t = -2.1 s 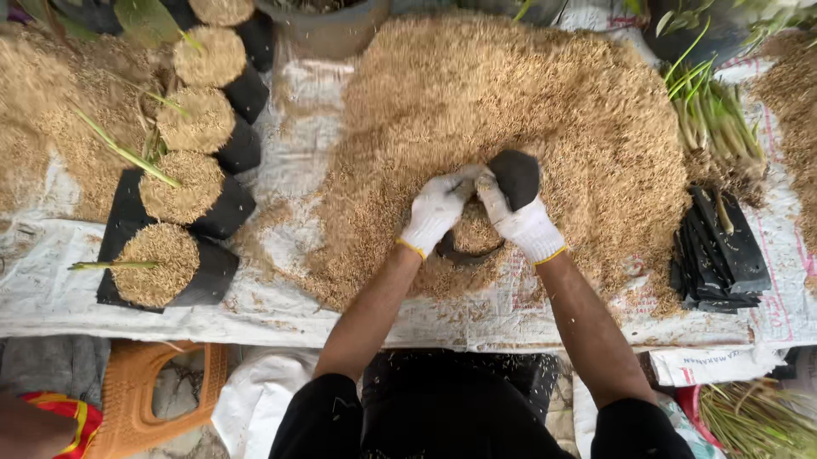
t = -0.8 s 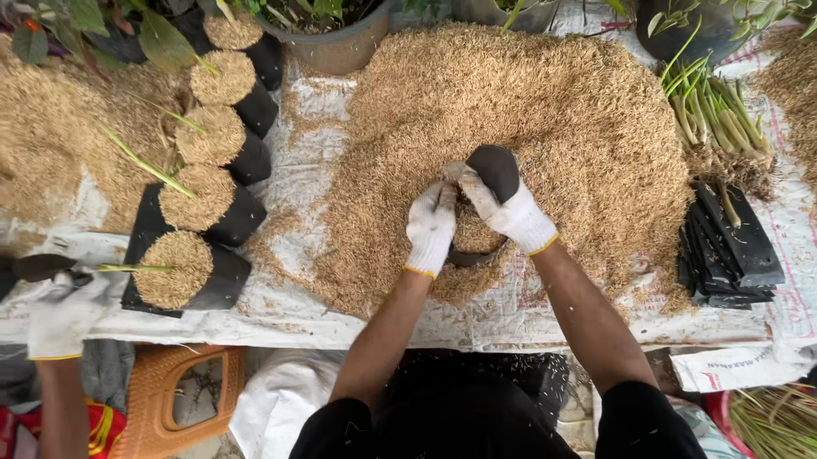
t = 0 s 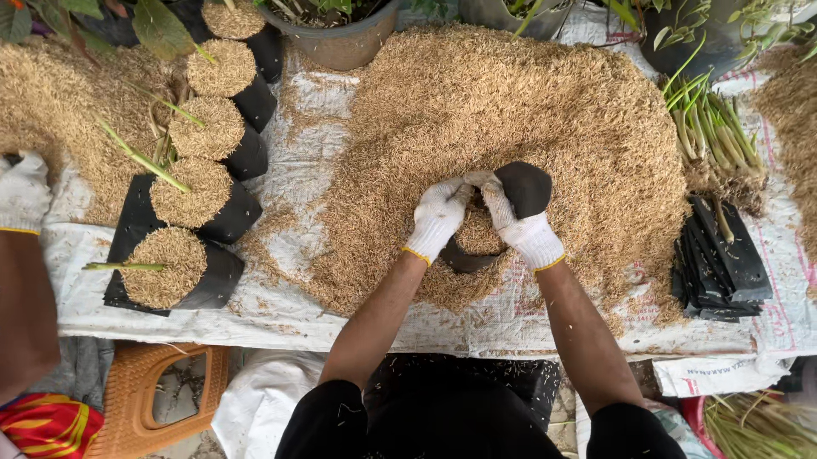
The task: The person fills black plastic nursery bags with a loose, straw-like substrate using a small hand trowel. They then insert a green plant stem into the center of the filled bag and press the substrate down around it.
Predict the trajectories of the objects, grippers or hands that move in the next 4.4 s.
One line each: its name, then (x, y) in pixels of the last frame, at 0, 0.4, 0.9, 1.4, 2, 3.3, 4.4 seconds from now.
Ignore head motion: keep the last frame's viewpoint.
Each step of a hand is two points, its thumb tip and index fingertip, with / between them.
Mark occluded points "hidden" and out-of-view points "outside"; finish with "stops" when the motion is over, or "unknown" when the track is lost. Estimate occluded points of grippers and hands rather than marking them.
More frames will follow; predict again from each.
small black hand trowel: (521, 190) (553, 186) (522, 182) (544, 166) (519, 182) (617, 249) hidden
left hand: (469, 187)/(476, 189) (460, 199)/(472, 193) (479, 182)/(484, 178) (467, 203)/(477, 192) (471, 195)/(476, 192) (482, 222)/(454, 173) (481, 218)/(452, 182)
right hand: (485, 184)/(485, 185) (494, 180)/(494, 181) (488, 183)/(485, 184) (545, 161)/(542, 148) (484, 174)/(478, 182) (616, 292)/(619, 293) (492, 231)/(513, 197)

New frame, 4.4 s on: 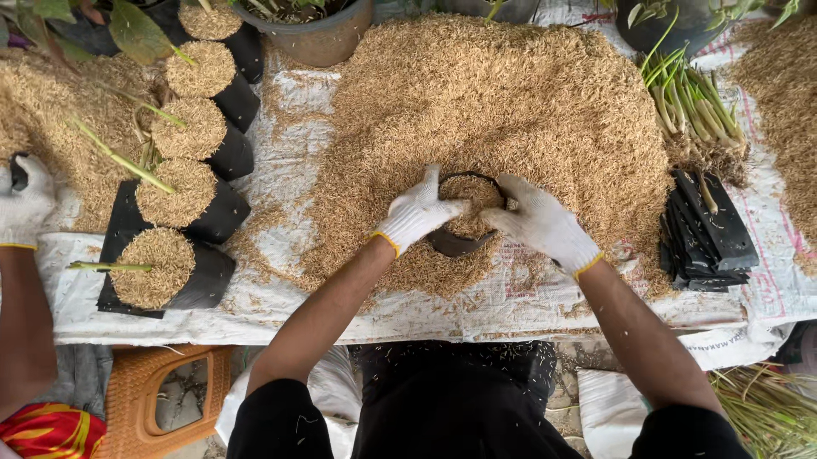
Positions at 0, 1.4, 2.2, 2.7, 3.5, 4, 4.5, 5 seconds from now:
left hand: (465, 204)/(436, 171) (464, 210)/(442, 201) (469, 226)/(453, 195) (470, 227)/(458, 196) (459, 218)/(453, 192) (458, 215)/(458, 188) (440, 177)/(440, 156) (390, 233)/(404, 185)
right hand: (474, 214)/(495, 180) (453, 212)/(470, 189) (457, 211)/(478, 190) (469, 210)/(479, 191) (477, 210)/(478, 181) (480, 202)/(479, 174) (529, 160)/(504, 171) (559, 198)/(547, 174)

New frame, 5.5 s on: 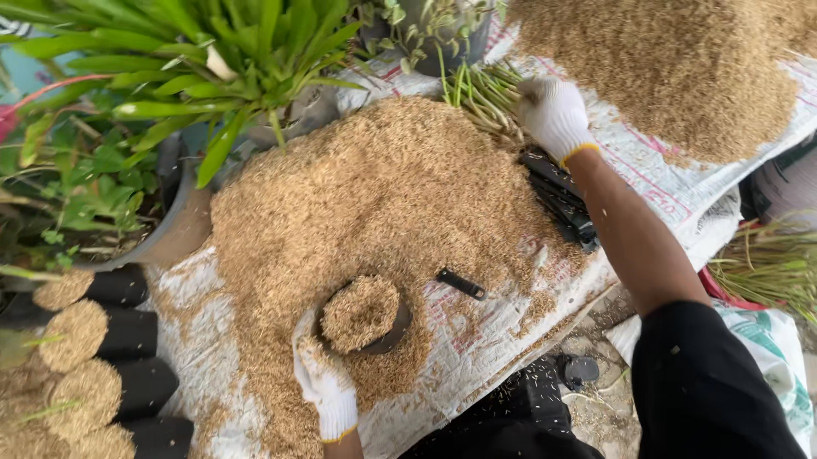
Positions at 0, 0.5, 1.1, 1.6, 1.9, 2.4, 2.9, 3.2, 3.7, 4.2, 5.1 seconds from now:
green plant stem: hidden hidden (521, 53) (496, 72) (424, 132) (367, 265) (352, 287) (353, 299) (360, 299) (339, 308) (350, 304)
left hand: (290, 358)/(300, 348) (346, 305)/(347, 272) (311, 333)/(316, 311) (322, 346)/(319, 315) (316, 351)/(316, 315) (319, 338)/(309, 317) (374, 353)/(297, 333) (379, 345)/(306, 327) (384, 348)/(308, 329) (379, 351)/(307, 330) (382, 348)/(317, 325)
right hand: (529, 105)/(514, 93) (529, 112)/(525, 105) (513, 89)/(522, 96) (484, 125)/(487, 120) (415, 188)/(413, 182) (341, 311)/(332, 299) (338, 310)/(341, 308) (334, 319)/(340, 318) (331, 323)/(334, 325) (330, 326)/(345, 325) (339, 321)/(332, 320)

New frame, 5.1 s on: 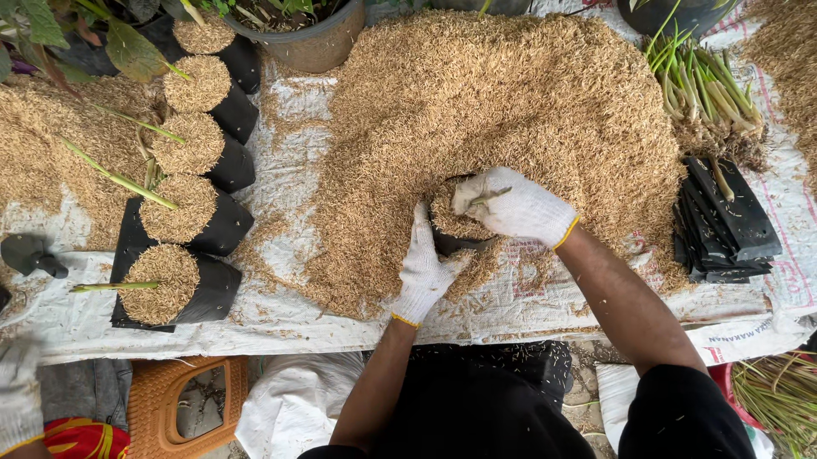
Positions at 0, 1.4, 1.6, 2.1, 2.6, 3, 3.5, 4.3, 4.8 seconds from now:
small black hand trowel: (555, 243) (555, 243) (555, 243) (555, 243) (555, 243) (555, 243) (541, 225) (567, 187) (530, 177)
green plant stem: (486, 196) (476, 161) (487, 181) (487, 188) (500, 180) (498, 180) (491, 190) (479, 198) (479, 198)
left hand: (468, 255)/(421, 202) (463, 255)/(422, 203) (462, 255)/(422, 206) (463, 256)/(423, 207) (453, 251)/(413, 202) (487, 208)/(478, 154) (493, 204)/(505, 182) (430, 184)/(435, 162) (421, 192)/(431, 175)
right hand: (462, 206)/(451, 203) (465, 198)/(485, 199) (464, 197)/(468, 197) (461, 205)/(462, 202) (482, 203)/(471, 190) (521, 192)/(515, 169) (530, 240)/(547, 228) (579, 209)/(583, 190) (547, 182)/(533, 164)

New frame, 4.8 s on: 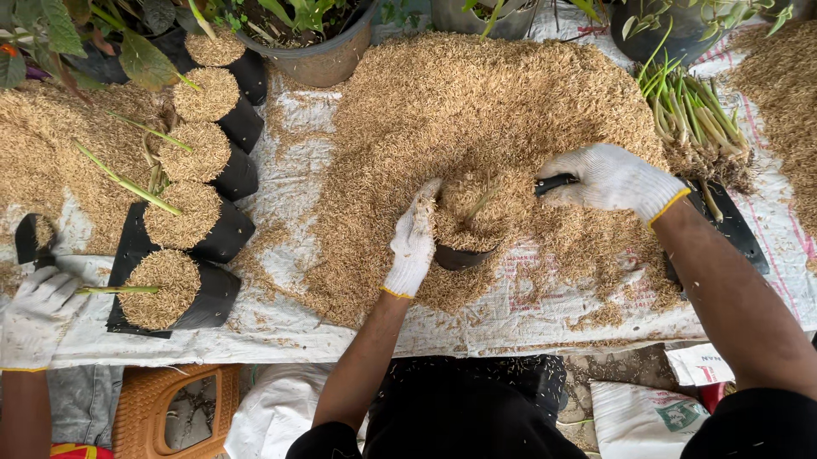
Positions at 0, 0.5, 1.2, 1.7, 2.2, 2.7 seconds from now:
small black hand trowel: (530, 190) (517, 168) (504, 177) (511, 169) (518, 178) (547, 295)
left hand: (423, 202)/(433, 185) (411, 202)/(412, 189) (425, 202)/(414, 197) (427, 203)/(411, 200) (432, 196)/(429, 199) (444, 224)/(435, 183)
right hand: (546, 195)/(533, 177) (533, 176)/(515, 158) (540, 174)/(525, 155) (543, 169)/(542, 153) (565, 183)/(561, 162) (570, 323)/(572, 318)

